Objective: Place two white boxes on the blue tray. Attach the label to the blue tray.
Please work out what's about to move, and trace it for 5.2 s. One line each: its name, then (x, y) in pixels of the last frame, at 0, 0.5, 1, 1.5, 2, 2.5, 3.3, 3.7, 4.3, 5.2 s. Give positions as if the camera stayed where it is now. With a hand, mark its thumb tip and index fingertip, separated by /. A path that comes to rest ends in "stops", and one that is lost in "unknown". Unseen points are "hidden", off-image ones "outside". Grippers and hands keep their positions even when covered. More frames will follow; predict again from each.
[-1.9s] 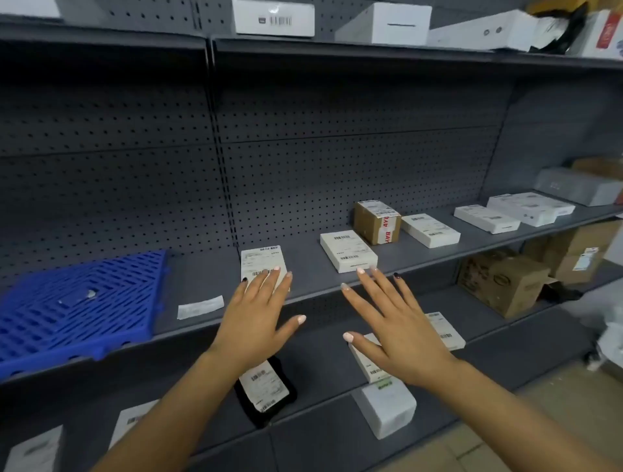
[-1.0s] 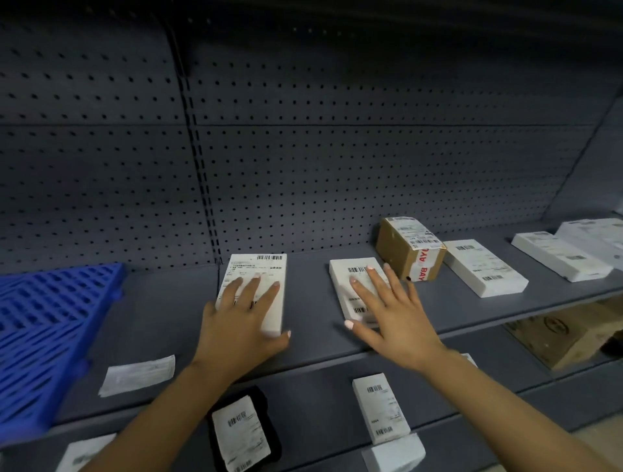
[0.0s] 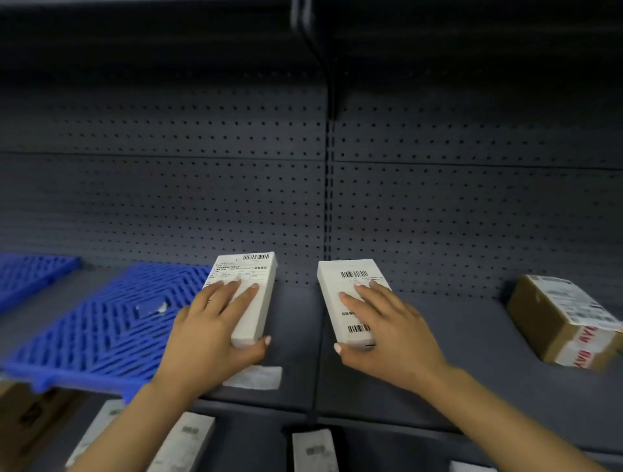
white box with shipping label: (241, 294) (140, 288) (150, 285) (276, 287) (341, 314) (338, 320) stops
white box with barcodes: (354, 300) (204, 295) (209, 295) (358, 308) (438, 337) (451, 342) stops
white paper label: (255, 377) (255, 377) (255, 377) (255, 377) (255, 377) (255, 377) (255, 376) (258, 372) (238, 348) (4, 329)
left hand: (267, 341)/(253, 291) (120, 320)/(129, 281) (122, 319)/(137, 276) (275, 323)/(282, 274) (361, 355)/(356, 306) (314, 344)/(312, 310) (210, 396)/(213, 395) (217, 389)/(208, 392) (197, 347)/(206, 341) outside
right hand: (338, 347)/(342, 295) (162, 335)/(189, 285) (156, 333)/(190, 286) (319, 346)/(339, 315) (416, 377)/(424, 342) (360, 355)/(366, 321) (260, 386)/(256, 383) (263, 384)/(259, 380) (261, 351)/(258, 352) (5, 335)/(4, 334)

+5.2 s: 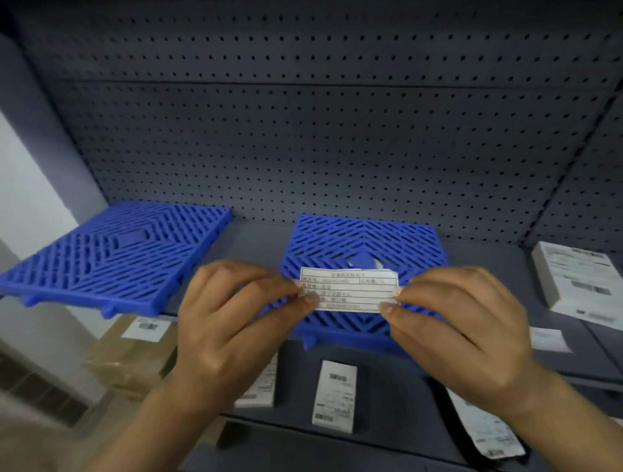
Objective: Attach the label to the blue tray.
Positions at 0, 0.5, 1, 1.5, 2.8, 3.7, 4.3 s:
white paper label: (349, 290) (233, 298) (90, 291) (56, 281) hidden hidden hidden
white paper label: (549, 340) (549, 340) (549, 340) (549, 340) (549, 340) (549, 340) (528, 342)
left hand: (304, 294)/(301, 291) (208, 311)/(210, 301) (82, 302)/(88, 294) (50, 290)/(64, 285) (79, 276)/(92, 258) (484, 355)/(488, 327) (510, 384)/(511, 356)
right hand: (389, 299)/(390, 298) (285, 304)/(280, 302) (134, 299)/(139, 304) (92, 293)/(94, 296) (118, 282)/(132, 260) (547, 365)/(549, 345) (549, 376)/(550, 354)

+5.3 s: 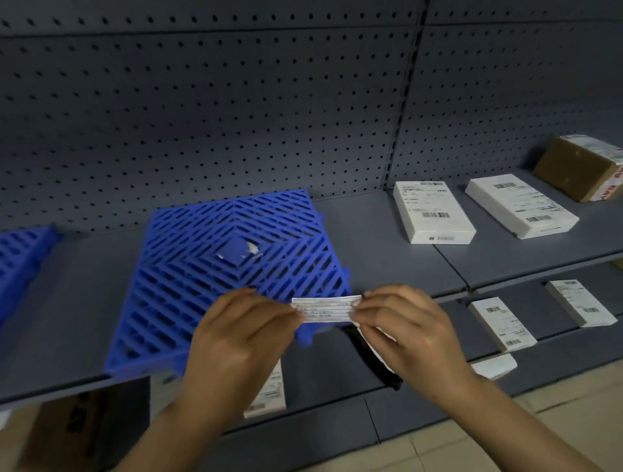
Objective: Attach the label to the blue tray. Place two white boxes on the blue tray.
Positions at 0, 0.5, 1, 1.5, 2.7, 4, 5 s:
white box with shipping label: (433, 211) (433, 211) (433, 211) (433, 211) (434, 208) (185, 237) (216, 230)
white box with barcodes: (521, 205) (521, 205) (521, 205) (521, 205) (513, 203) (297, 217) (274, 233)
white paper label: (326, 309) (247, 322) (248, 321) stops
left hand: (291, 322)/(293, 316) (206, 341)/(212, 336) (199, 348)/(209, 334) (231, 345)/(231, 298) (489, 233)/(454, 197) (216, 273)/(207, 238) (227, 274)/(217, 225)
right hand: (358, 314)/(354, 311) (270, 330)/(270, 322) (270, 330)/(269, 315) (305, 332)/(312, 297) (538, 221)/(514, 192) (289, 260)/(285, 226) (285, 275)/(285, 230)

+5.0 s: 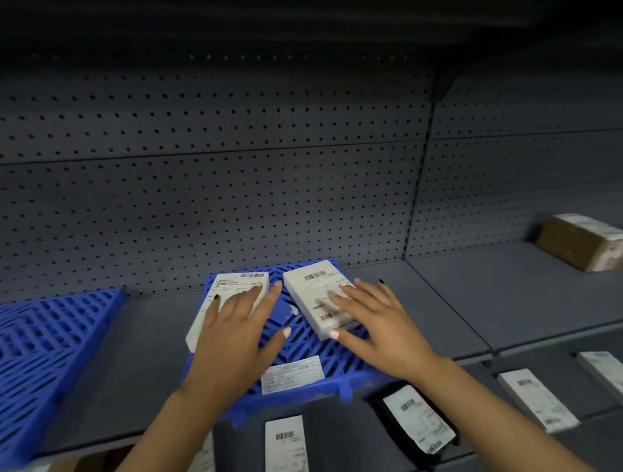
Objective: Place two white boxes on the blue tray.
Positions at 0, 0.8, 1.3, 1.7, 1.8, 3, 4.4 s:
left hand: (285, 329)/(275, 288) outside outside outside outside outside outside
right hand: (333, 331)/(329, 293) outside outside outside outside outside outside

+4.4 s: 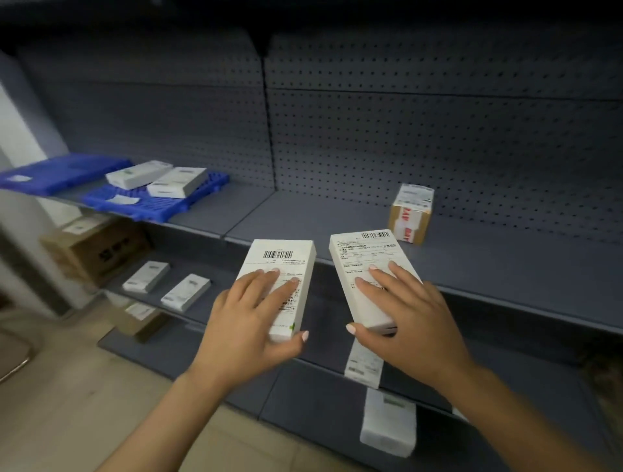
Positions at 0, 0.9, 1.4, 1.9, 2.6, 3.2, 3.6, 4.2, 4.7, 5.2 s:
white box with barcodes: (276, 284) (134, 223) (112, 190) (114, 164) (125, 163) stops
white box with shipping label: (375, 277) (213, 197) (182, 174) (159, 160) (169, 168) stops
left hand: (303, 333)/(293, 283) (158, 246)/(143, 216) (130, 207)/(119, 183) (118, 179)/(119, 161) (126, 176)/(135, 161) (110, 176)/(110, 153) (81, 230)/(81, 208) (57, 262)/(63, 243) (81, 271)/(93, 253) (139, 288)/(139, 268)
right hand: (351, 325)/(357, 281) (195, 227)/(201, 203) (163, 195)/(172, 178) (132, 171)/(154, 159) (143, 179)/(161, 172) (124, 174)/(142, 155) (113, 221)/(123, 204) (64, 258)/(85, 240) (86, 271)/(125, 264) (149, 293)/(173, 277)

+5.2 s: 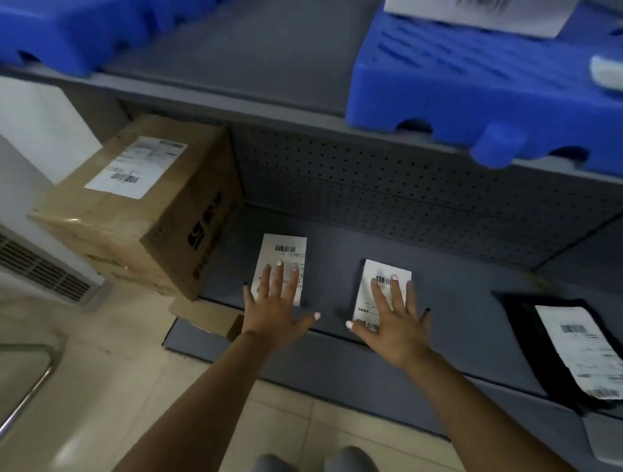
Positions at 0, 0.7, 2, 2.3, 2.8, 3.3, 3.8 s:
small white box with barcodes: (279, 268) (275, 278) hidden hidden hidden outside outside
small white box with barcodes: (382, 295) (391, 296) hidden hidden hidden outside outside
left hand: (318, 311)/(292, 264) (303, 303)/(293, 266) unknown
right hand: (349, 322)/(374, 279) (360, 340)/(369, 306) unknown

